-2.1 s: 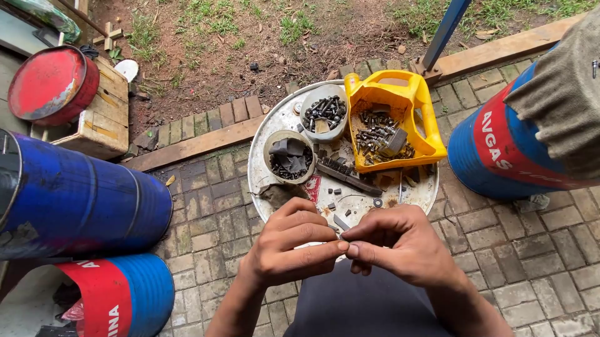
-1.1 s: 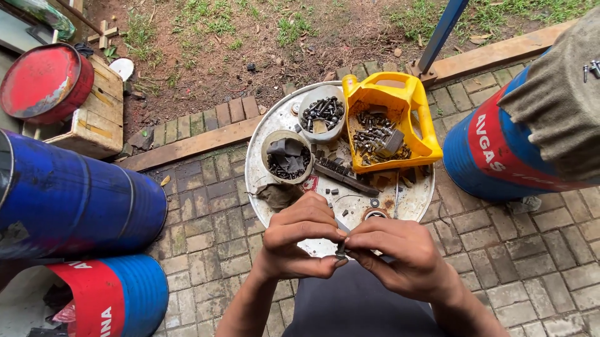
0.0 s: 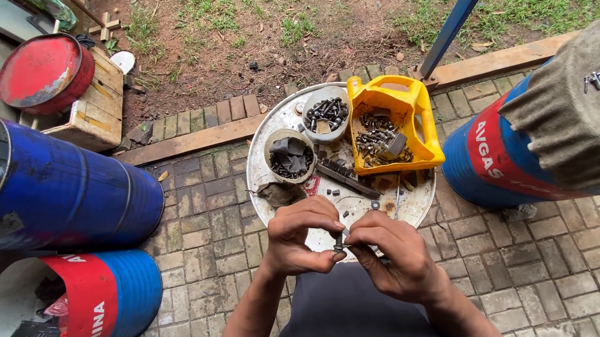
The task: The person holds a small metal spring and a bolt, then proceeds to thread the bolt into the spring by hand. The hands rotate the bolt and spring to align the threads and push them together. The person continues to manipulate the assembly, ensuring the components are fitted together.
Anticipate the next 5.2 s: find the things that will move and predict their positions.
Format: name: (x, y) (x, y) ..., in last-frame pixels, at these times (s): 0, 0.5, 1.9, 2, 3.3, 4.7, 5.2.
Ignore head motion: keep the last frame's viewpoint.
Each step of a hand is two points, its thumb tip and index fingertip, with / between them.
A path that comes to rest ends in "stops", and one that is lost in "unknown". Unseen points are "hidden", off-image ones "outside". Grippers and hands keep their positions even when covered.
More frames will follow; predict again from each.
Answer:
small dark metal bolt: (338, 242) (335, 244) (336, 250) (336, 249) (345, 262) (352, 277) (372, 247)
left hand: (347, 250)/(342, 229) (343, 251)/(335, 230) (340, 250)/(338, 237) (337, 246)/(337, 235) (343, 263)/(352, 250) (358, 288)/(356, 260) (377, 261)/(374, 233)
right hand: (351, 247)/(349, 240) (343, 247)/(342, 240) (356, 249)/(346, 249) (356, 247)/(346, 247) (349, 264)/(353, 258) (360, 275)/(362, 274) (379, 242)/(380, 242)

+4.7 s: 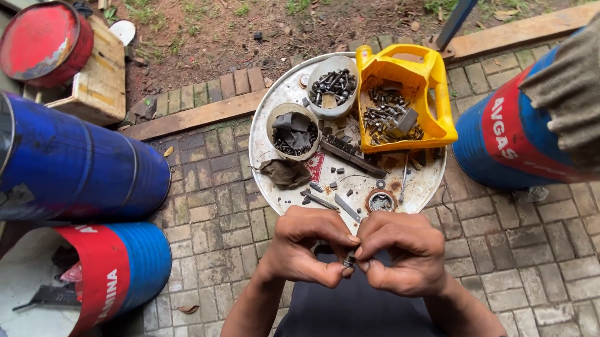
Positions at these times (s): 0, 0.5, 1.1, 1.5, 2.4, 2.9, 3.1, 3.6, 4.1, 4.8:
small dark metal bolt: (350, 258) (372, 228) (384, 201) (388, 203) (391, 195) (398, 202) (399, 207) (391, 197) (384, 201) (394, 215)
left hand: (355, 269)/(355, 242) (377, 242)/(374, 214) (389, 211)/(390, 185) (394, 211)/(394, 189) (393, 206)/(395, 182) (402, 209)/(405, 188) (402, 211)/(406, 194) (391, 201)/(393, 182) (380, 204)/(389, 185) (388, 216)/(398, 199)
right hand: (358, 257)/(360, 255) (379, 223)/(381, 224) (395, 197)/(397, 195) (396, 199)/(400, 198) (399, 196)/(404, 196) (411, 208)/(409, 203) (415, 213)/(411, 207) (403, 202)/(404, 187) (395, 208)/(396, 202) (404, 215)/(403, 211)

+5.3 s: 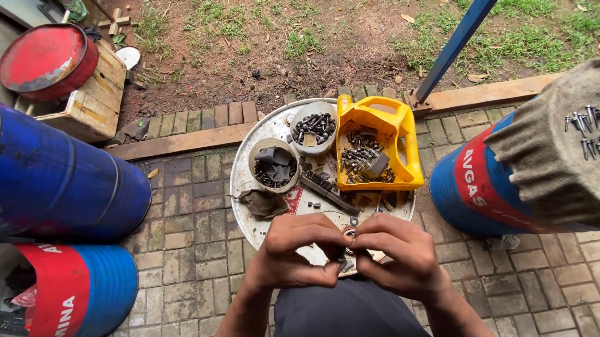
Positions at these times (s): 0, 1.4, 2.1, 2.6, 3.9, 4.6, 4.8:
left hand: (343, 256)/(351, 242) (348, 247)/(353, 240) (344, 255)/(358, 248) (346, 242)/(354, 241) (349, 224)/(346, 209) (335, 199)/(339, 196) (337, 200)/(338, 196)
right hand: (355, 245)/(351, 242) (359, 250)/(359, 241) (350, 254)/(354, 253) (350, 249)/(356, 257) (347, 220)/(349, 219) (343, 208)/(345, 205) (341, 206)/(344, 204)

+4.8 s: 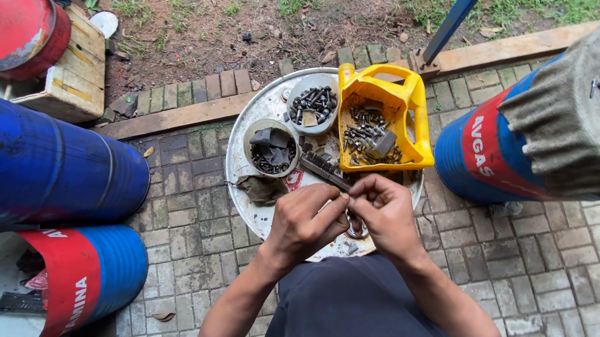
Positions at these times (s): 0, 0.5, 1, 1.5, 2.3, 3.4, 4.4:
small dark metal bolt: hidden hidden (354, 235) (355, 241) hidden hidden (352, 253)
left hand: (344, 200)/(345, 197) (352, 212)/(346, 205) (357, 234)/(360, 222) (358, 237)/(358, 228) (358, 264)/(369, 253) (350, 232)/(354, 225) (356, 254)/(353, 242)
right hand: (347, 199)/(351, 198) (353, 210)/(354, 209) (361, 239)/(353, 234) (352, 251)/(358, 242) (362, 251)/(365, 246) (356, 232)/(358, 226) (348, 263)/(352, 252)

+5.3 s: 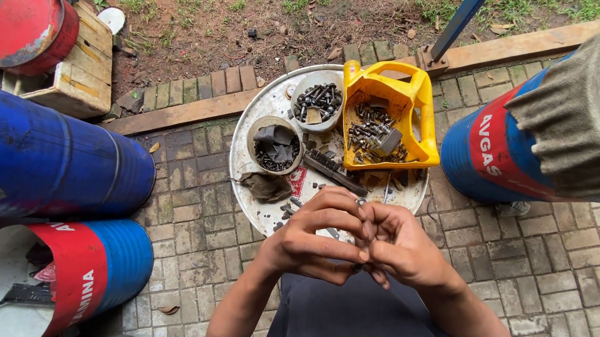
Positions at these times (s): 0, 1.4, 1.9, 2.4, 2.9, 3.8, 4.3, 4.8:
small dark metal bolt: hidden (357, 263) (358, 266) (355, 243) (351, 223) (347, 226) (350, 219) (346, 229)
left hand: (364, 260)/(365, 259) (357, 259)/(360, 252) (358, 275)/(362, 256) (359, 248)/(350, 234) (350, 218)/(341, 213) (347, 222)/(343, 218) (348, 212)/(342, 212) (356, 233)/(342, 215)
right hand: (361, 252)/(368, 236) (365, 261)/(355, 260) (346, 277)/(359, 264) (360, 246)/(372, 243) (352, 219)/(363, 220) (356, 226)/(357, 219) (354, 214)/(363, 214) (355, 229)/(360, 209)

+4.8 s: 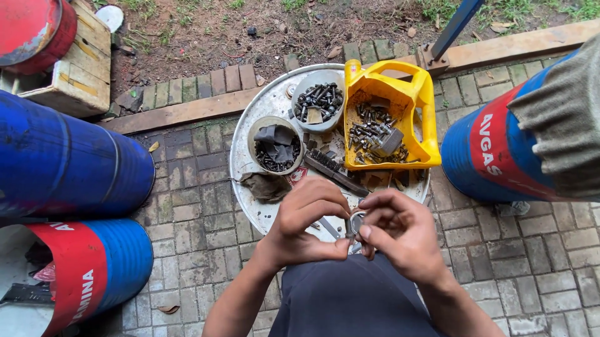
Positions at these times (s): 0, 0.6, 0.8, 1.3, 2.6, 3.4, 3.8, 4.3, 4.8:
small dark metal bolt: (349, 230) (352, 267) (354, 270) (354, 274) (355, 268) (356, 276) (357, 274) (354, 272) (359, 270)
left hand: (359, 235)/(344, 217) (357, 271)/(352, 253) (359, 277)/(353, 257) (360, 281)/(354, 260) (360, 277)/(357, 253) (360, 290)/(359, 262) (357, 287)/(361, 261) (359, 284)/(360, 258) (362, 281)/(361, 254)
right hand: (357, 230)/(362, 210) (363, 266)/(360, 262) (364, 267)/(361, 268) (365, 283)/(357, 278) (365, 274)/(362, 274) (370, 280)/(369, 286) (368, 273)/(364, 276) (364, 269)/(362, 275) (365, 272)/(360, 258)

